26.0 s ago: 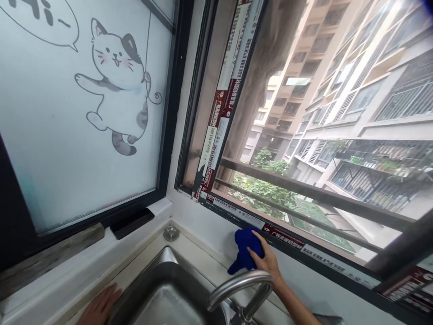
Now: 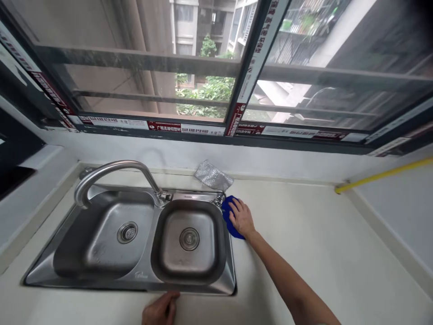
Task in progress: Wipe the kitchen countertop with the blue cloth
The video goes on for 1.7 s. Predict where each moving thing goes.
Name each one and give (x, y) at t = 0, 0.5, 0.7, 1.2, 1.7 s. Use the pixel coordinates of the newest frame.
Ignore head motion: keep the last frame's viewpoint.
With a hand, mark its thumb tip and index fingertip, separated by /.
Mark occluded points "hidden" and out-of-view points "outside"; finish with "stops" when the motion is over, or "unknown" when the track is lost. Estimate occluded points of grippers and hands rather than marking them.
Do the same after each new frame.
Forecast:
blue cloth: (233, 217) (249, 296) (273, 319) (232, 308) (182, 317)
left hand: (170, 301)/(178, 296) (171, 299)/(179, 294) (172, 299)/(180, 294) (168, 304)/(177, 296) (192, 319)/(198, 294)
right hand: (231, 212)/(229, 204) (252, 290)/(244, 273) (273, 311)/(269, 293) (232, 300)/(233, 282) (190, 317)/(190, 290)

